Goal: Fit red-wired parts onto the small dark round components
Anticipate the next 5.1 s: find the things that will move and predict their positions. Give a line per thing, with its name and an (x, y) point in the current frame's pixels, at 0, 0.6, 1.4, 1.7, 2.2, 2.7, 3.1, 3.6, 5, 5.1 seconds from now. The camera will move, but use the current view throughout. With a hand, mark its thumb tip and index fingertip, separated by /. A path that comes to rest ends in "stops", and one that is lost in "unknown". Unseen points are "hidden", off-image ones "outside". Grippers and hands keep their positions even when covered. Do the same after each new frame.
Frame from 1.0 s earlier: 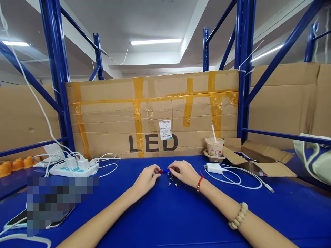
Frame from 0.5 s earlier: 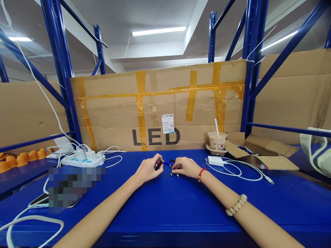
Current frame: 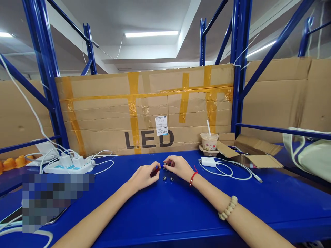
left hand: (158, 172)/(161, 170) (159, 168)/(161, 168) (159, 167)/(160, 172) (158, 166)/(162, 168) (159, 168)/(164, 166) (159, 165)/(164, 163) (160, 166)/(165, 168) (162, 171)/(165, 173) (159, 166)/(163, 165) (159, 166)/(162, 166)
right hand: (164, 166)/(164, 165) (163, 160)/(163, 163) (161, 162)/(160, 163) (162, 163)/(161, 165) (160, 168)/(165, 172) (160, 162)/(161, 162) (162, 166)/(162, 165) (161, 171)/(166, 171) (162, 164)/(162, 163) (162, 165)/(162, 165)

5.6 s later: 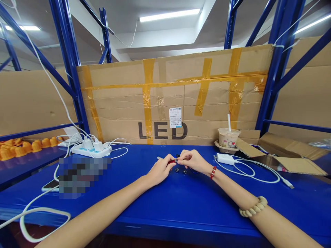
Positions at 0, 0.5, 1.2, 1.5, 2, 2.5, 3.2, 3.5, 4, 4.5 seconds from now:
right hand: (177, 162)/(178, 163) (176, 162)/(181, 164) (175, 157)/(176, 161) (177, 155)/(176, 152) (176, 159)/(179, 162) (176, 165)/(181, 166) (175, 162)/(180, 164) stops

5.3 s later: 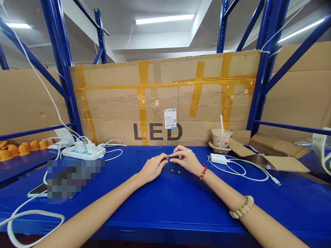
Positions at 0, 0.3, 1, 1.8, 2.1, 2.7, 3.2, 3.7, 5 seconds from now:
left hand: (167, 160)/(168, 162) (167, 160)/(167, 163) (168, 161)/(170, 162) (167, 161)/(171, 159) (169, 161)/(174, 157) (168, 158)/(172, 157) (168, 157)/(171, 159) (169, 163)/(171, 166) (167, 163)/(172, 159)
right hand: (170, 159)/(168, 157) (170, 159)/(167, 157) (170, 160)/(170, 160) (168, 159)/(172, 164) (170, 157)/(174, 164) (170, 157)/(168, 155) (170, 158)/(169, 154) (171, 165)/(172, 164) (168, 160)/(174, 163)

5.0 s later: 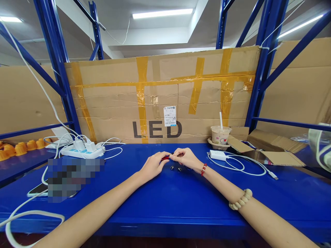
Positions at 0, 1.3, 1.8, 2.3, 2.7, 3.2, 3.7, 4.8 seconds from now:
right hand: (169, 157)/(174, 160) (172, 155)/(169, 153) (171, 155)/(168, 156) (167, 159)/(169, 161) (168, 160)/(171, 158) (171, 155)/(169, 154) stops

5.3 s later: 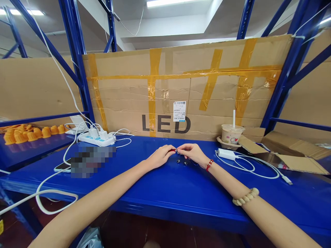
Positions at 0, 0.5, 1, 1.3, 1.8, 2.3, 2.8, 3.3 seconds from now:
right hand: (177, 151)/(176, 151) (177, 154)/(179, 157) (177, 151)/(178, 156) (177, 147)/(178, 152) (177, 151)/(175, 147) (178, 151)/(178, 148) (177, 153)/(180, 154) (176, 147)/(178, 152)

